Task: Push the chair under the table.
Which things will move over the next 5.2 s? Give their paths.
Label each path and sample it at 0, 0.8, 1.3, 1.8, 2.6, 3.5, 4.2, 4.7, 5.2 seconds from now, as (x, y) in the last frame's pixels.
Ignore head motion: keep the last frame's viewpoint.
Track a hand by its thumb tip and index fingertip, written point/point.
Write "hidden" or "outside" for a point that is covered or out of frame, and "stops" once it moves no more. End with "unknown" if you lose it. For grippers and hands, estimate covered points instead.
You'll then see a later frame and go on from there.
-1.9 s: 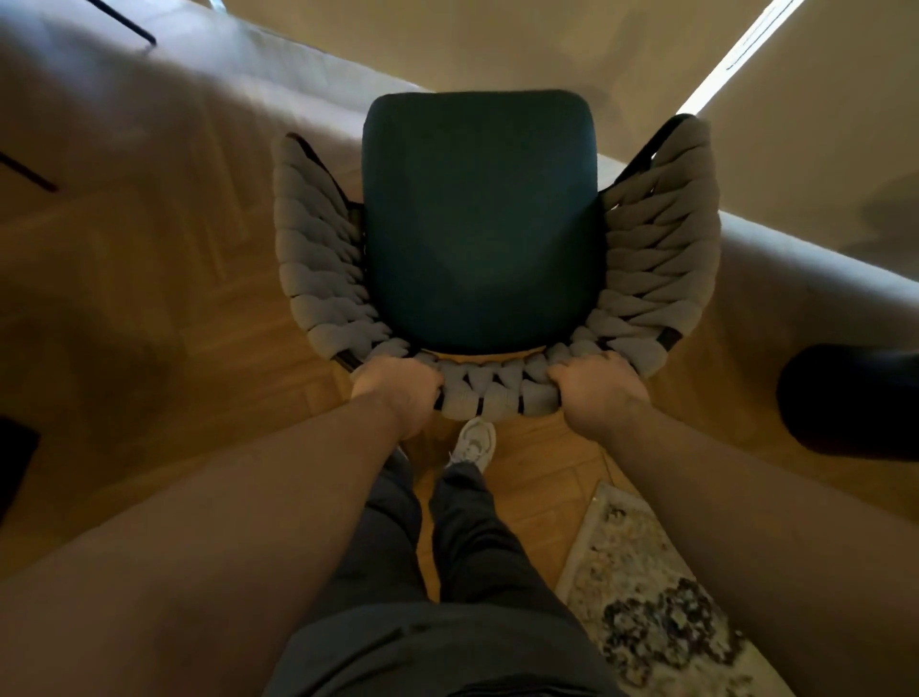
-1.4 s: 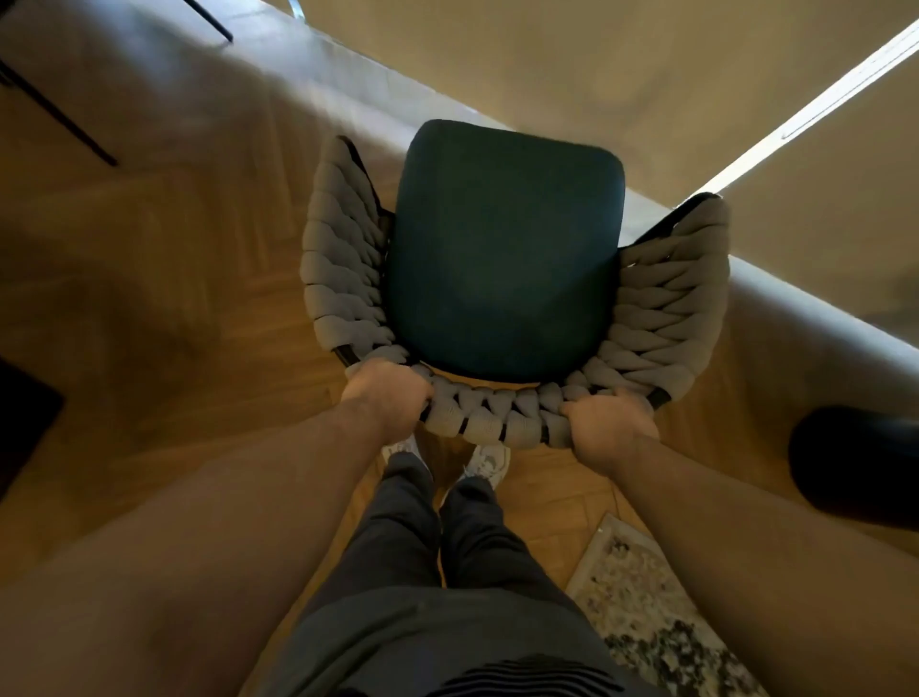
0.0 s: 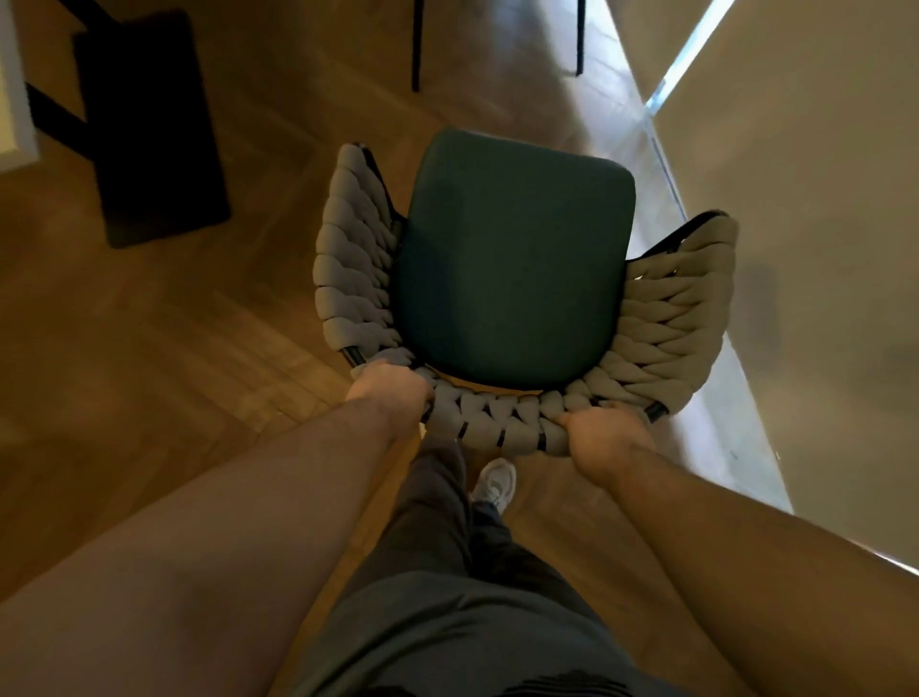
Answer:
woven chair with dark green seat: (514, 287) (412, 157) (358, 112) (319, 59) (262, 4) outside (229, 2) outside outside
left hand: (411, 404)/(421, 400) (397, 293)/(400, 298) (400, 245)/(405, 246) (402, 174)/(403, 173) (394, 66)/(388, 73) (383, 3)/(368, 25) outside outside outside
right hand: (581, 440)/(561, 417) (545, 236)/(518, 240) (521, 143)/(510, 158) (466, 37)/(454, 61) outside outside outside outside outside

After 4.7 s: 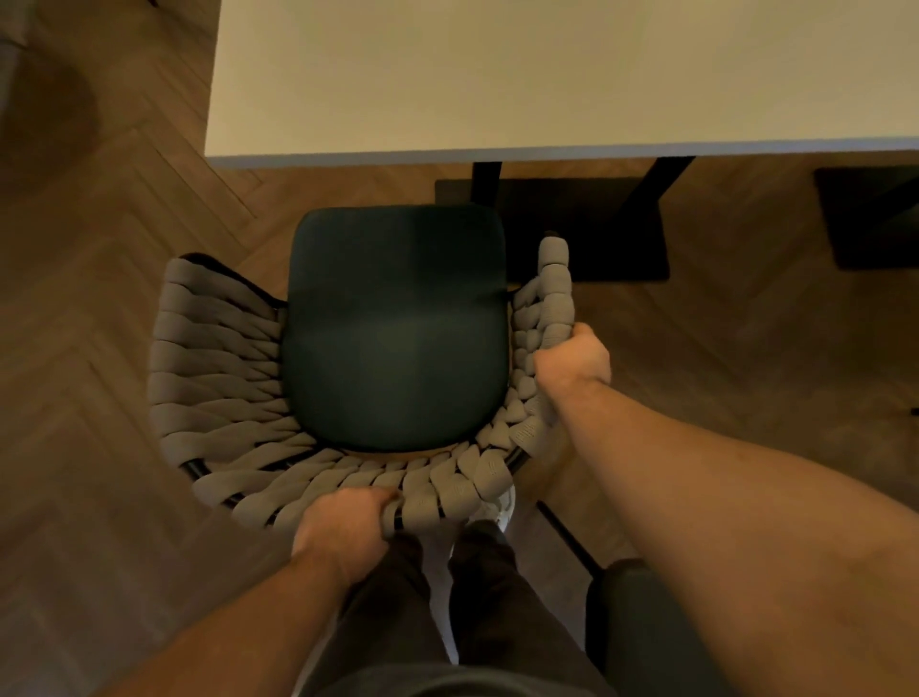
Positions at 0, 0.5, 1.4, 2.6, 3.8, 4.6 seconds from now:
woven chair with dark green seat: (388, 352) (403, 311) (425, 307) (472, 270) (478, 262) (510, 264)
left hand: (391, 522)/(406, 490) (442, 466)/(452, 446) (462, 480)/(455, 449) (371, 367)/(378, 364) (382, 376)/(401, 357) (526, 444)/(550, 421)
right hand: (542, 347)/(560, 337) (570, 279)/(587, 261) (521, 374)/(522, 356) (543, 373)/(524, 367) (554, 382)/(538, 347) (632, 619)/(640, 590)

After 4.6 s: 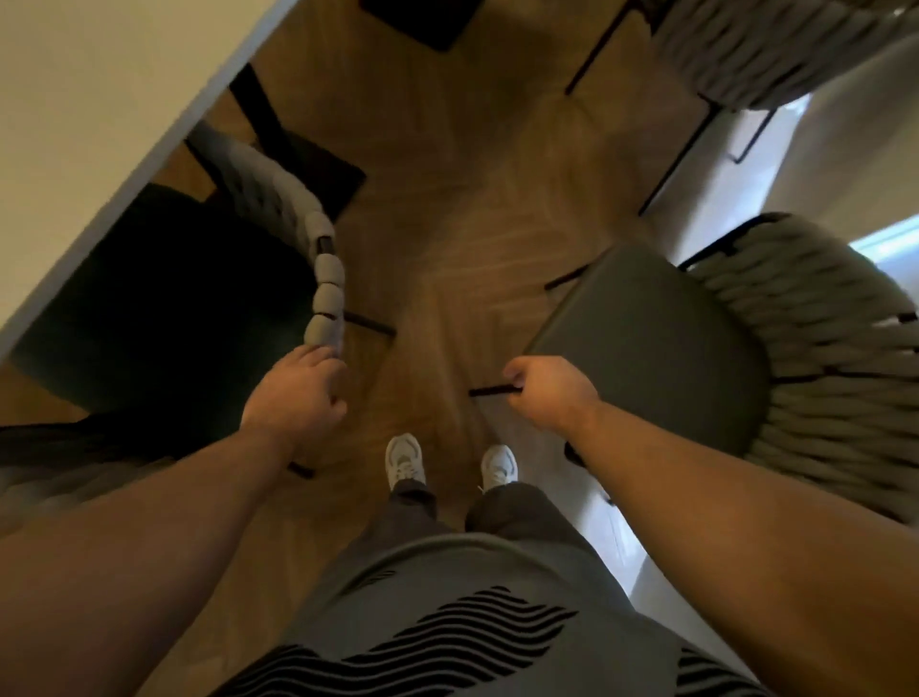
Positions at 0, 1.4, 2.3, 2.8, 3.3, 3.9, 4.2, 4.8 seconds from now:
woven chair with dark green seat: (172, 316) (217, 322) stops
woven chair with olive-grey seat: (718, 366) (823, 414) (714, 329) (732, 335) (706, 331) (694, 307) (694, 254) (630, 183)
left hand: (347, 394)/(349, 362) (699, 518)/(703, 516) (564, 408)/(570, 397) (645, 484)/(626, 448) (685, 486)/(680, 450) (677, 464)/(662, 441) (676, 412)/(661, 385) (629, 319)/(621, 318)
right hand: (511, 394)/(503, 375) (804, 575)/(793, 539) (755, 472)/(730, 438) (755, 480)/(723, 444) (801, 440)/(755, 414) (797, 413)/(745, 395) (777, 349)/(732, 341) (725, 246)/(682, 252)

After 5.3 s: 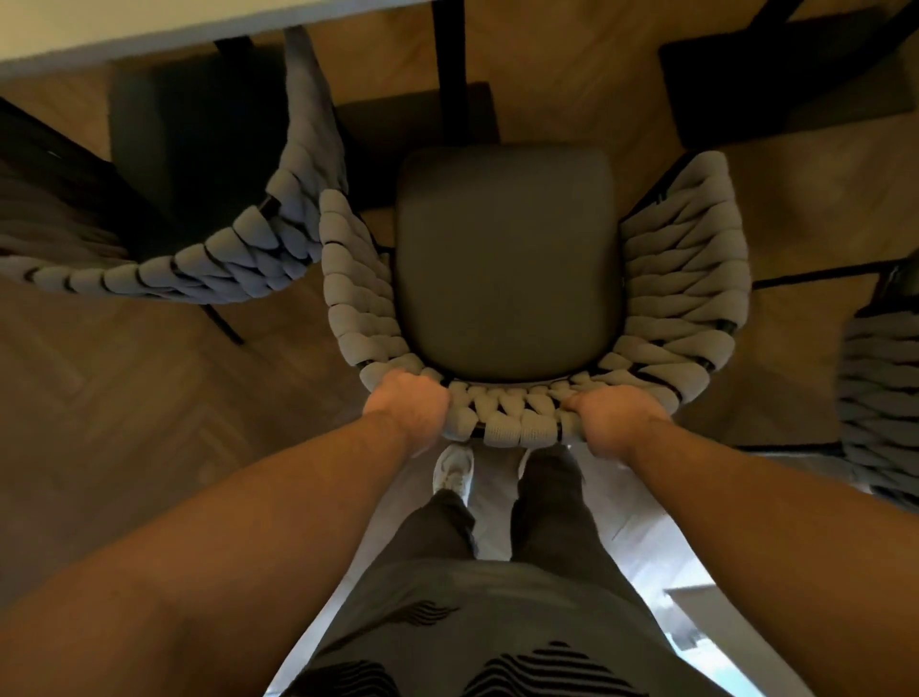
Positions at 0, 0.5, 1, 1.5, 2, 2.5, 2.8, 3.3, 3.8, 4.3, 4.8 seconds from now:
woven chair with olive-grey seat: (520, 287) (547, 200) (536, 195) (531, 182) (530, 184) (540, 146) (533, 141) (522, 146) (518, 161) (523, 142) (522, 105)
left hand: (432, 412)/(434, 412) (481, 332)/(486, 330) (483, 335)/(487, 332) (410, 258)/(406, 237) (408, 270)/(385, 255) (410, 188)/(393, 183) (383, 173)/(367, 164) (389, 195)/(350, 160) (497, 318)/(476, 271) (460, 266)/(467, 268) (478, 211)/(481, 212)
right hand: (593, 439)/(564, 405) (634, 312)/(607, 307) (636, 321)/(605, 307) (555, 351)/(528, 323) (510, 352)/(484, 310) (526, 314)/(490, 264) (527, 295)/(512, 262) (508, 303)/(499, 273) (578, 299)/(565, 277) (608, 257)/(589, 256) (622, 190)/(612, 193)

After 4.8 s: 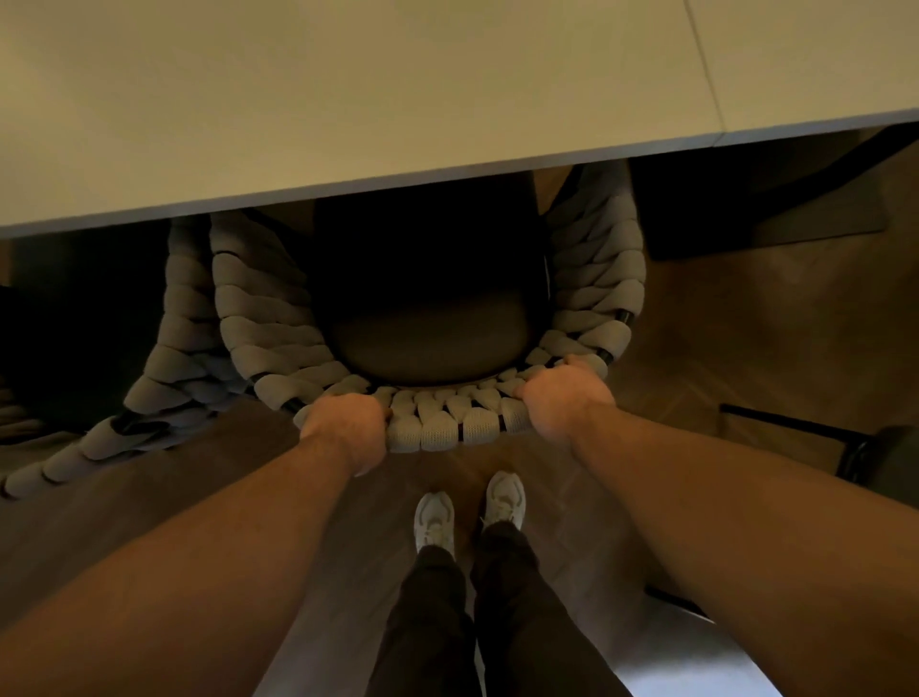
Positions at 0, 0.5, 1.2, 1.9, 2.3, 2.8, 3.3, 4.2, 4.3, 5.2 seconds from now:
woven chair with olive-grey seat: (431, 305) (425, 301) (426, 297) (404, 280) (461, 290) stops
woven chair with olive-grey seat: (886, 467) (886, 467) (886, 467) (886, 467) (886, 467) (886, 467) (886, 467) outside outside outside
left hand: (373, 428)/(383, 417) (365, 426)/(380, 412) (375, 462)/(381, 431) (485, 514)/(516, 473) (664, 634)/(696, 590) outside outside outside outside outside
right hand: (538, 408)/(531, 402) (528, 411)/(519, 402) (536, 455)/(518, 400) (662, 629)/(677, 581) outside outside outside outside outside outside

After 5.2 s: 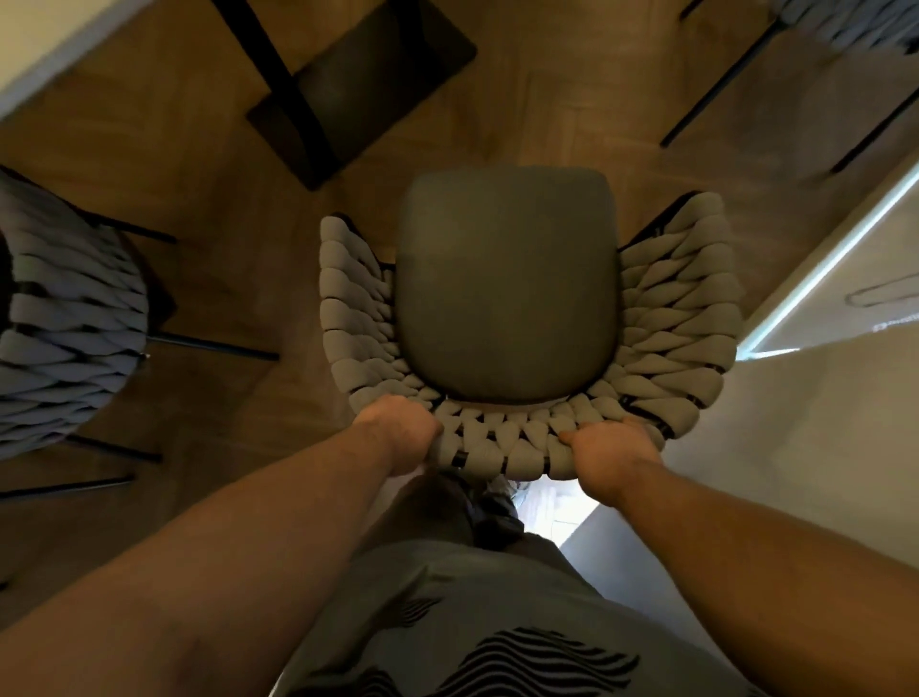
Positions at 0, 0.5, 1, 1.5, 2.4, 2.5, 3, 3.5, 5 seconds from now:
woven chair with olive-grey seat: (517, 313) (457, 251) (385, 192) (332, 156) (336, 175) (333, 177) (329, 185) (333, 193) (316, 150)
left hand: (417, 448)/(434, 439) (365, 365)/(375, 357) (315, 290)/(336, 282) (290, 234)/(306, 225) (320, 272)/(334, 252) (340, 261)/(347, 234) (393, 233)/(396, 191) (384, 219)/(388, 177) (298, 216)/(306, 210)
right hand: (584, 465)/(565, 434) (527, 353)/(498, 325) (465, 234)/(447, 230) (413, 149)/(402, 158) (423, 194)/(410, 187) (409, 175)/(399, 166) (423, 63)/outside (439, 60)/(459, 33) (410, 153)/(385, 142)

